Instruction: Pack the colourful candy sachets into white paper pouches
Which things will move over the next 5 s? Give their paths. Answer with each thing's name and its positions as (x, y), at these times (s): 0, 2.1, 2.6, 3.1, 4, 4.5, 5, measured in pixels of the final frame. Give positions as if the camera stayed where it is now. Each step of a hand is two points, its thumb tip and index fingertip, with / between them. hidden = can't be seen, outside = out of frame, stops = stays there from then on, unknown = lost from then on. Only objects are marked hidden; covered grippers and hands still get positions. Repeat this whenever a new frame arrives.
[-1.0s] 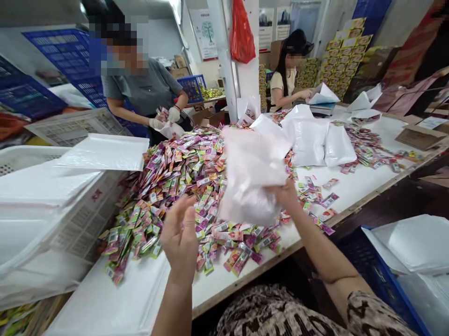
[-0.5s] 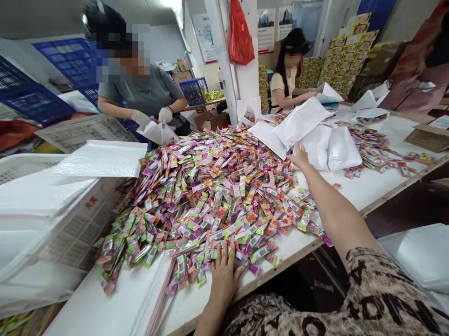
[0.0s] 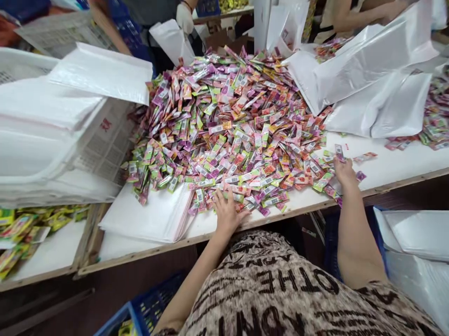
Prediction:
white paper pouch: (146, 213) (161, 207) (161, 184) (193, 180) (162, 160) (149, 161) (143, 151)
handful of candy sachets: hidden (291, 144) (287, 146) (295, 90) (228, 159) (216, 157) (201, 159)
left hand: (249, 208)/(230, 186) (140, 202)/(141, 206) (152, 191)/(151, 190) (219, 178)/(218, 172) (209, 168)/(210, 160) (200, 150)/(205, 151) (180, 164)/(182, 160)
right hand: (329, 157)/(344, 157) (283, 154)/(287, 153) (278, 156)/(288, 144) (280, 136)/(284, 123) (232, 168)/(235, 157) (220, 174)/(220, 161) (205, 167)/(211, 154)

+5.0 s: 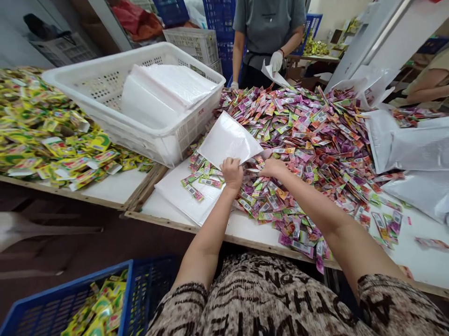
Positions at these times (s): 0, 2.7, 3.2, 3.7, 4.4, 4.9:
white paper pouch: (229, 143) hidden (267, 179) (272, 173) (277, 169) (269, 189)
handful of candy sachets: (255, 166) (260, 147) (272, 155) (278, 159) (281, 149) (261, 186)
right hand: (257, 174)/(264, 165) (260, 159)/(246, 158) (262, 178)/(255, 182) (286, 180)/(285, 183) (302, 171)/(307, 175) (295, 191)/(293, 197)

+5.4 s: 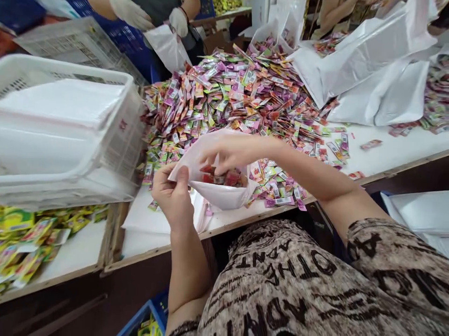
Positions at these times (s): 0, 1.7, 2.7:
white paper pouch: (219, 171) (227, 183) (302, 108)
handful of candy sachets: (223, 175) (225, 190) hidden
left hand: (186, 167)/(179, 166) (201, 200)/(192, 168) (242, 175)/(237, 159)

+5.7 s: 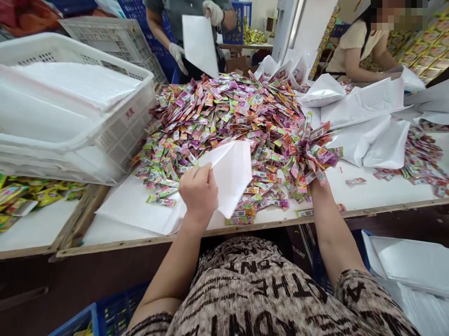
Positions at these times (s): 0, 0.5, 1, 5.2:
white paper pouch: (226, 175) (225, 178) (212, 171) (234, 161)
handful of candy sachets: (312, 154) (278, 165) (251, 174) (242, 154)
left hand: (214, 169)/(216, 166) (246, 177)/(245, 179) (238, 165)/(239, 166) (212, 126)/(218, 139)

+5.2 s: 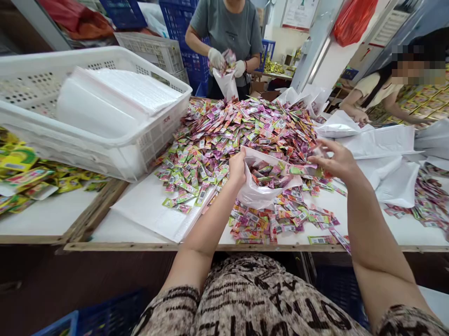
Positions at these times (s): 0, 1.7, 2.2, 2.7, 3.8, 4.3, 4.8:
white paper pouch: (265, 179) (253, 174) (254, 174) (260, 182) (281, 199) (269, 181) (282, 171)
handful of candy sachets: (268, 173) (262, 167) (250, 161) (263, 175) (284, 198) (273, 190) (290, 182)
left hand: (246, 143)/(247, 155) (236, 138)/(238, 145) (239, 158)/(241, 151) (242, 198)/(246, 169) unknown
right hand: (306, 159)/(310, 145) (269, 176)/(274, 180) (246, 169)/(244, 171) unknown

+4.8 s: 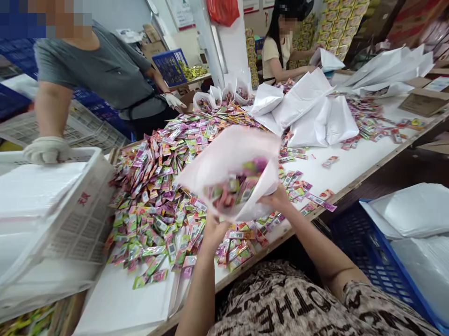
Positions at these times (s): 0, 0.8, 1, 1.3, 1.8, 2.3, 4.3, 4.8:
white paper pouch: (235, 174) (288, 126) stops
heap of colourful candy sachets: (182, 182) (182, 182) (201, 178) (177, 187) (158, 190) (161, 188) (199, 156) (205, 159)
left hand: (235, 214)/(214, 189) (244, 220)/(237, 206) (245, 214)/(234, 203) (243, 220)/(230, 203) (227, 231)/(220, 218) (228, 228)/(226, 220) (227, 132)/(225, 121) (225, 206)/(209, 200)
right hand: (253, 198)/(257, 189) (289, 166)/(296, 159) (285, 185)/(298, 178) (237, 196)/(248, 179) (238, 212)/(230, 189) (229, 180)/(224, 167) (230, 181)/(224, 170) (232, 178)/(231, 177)

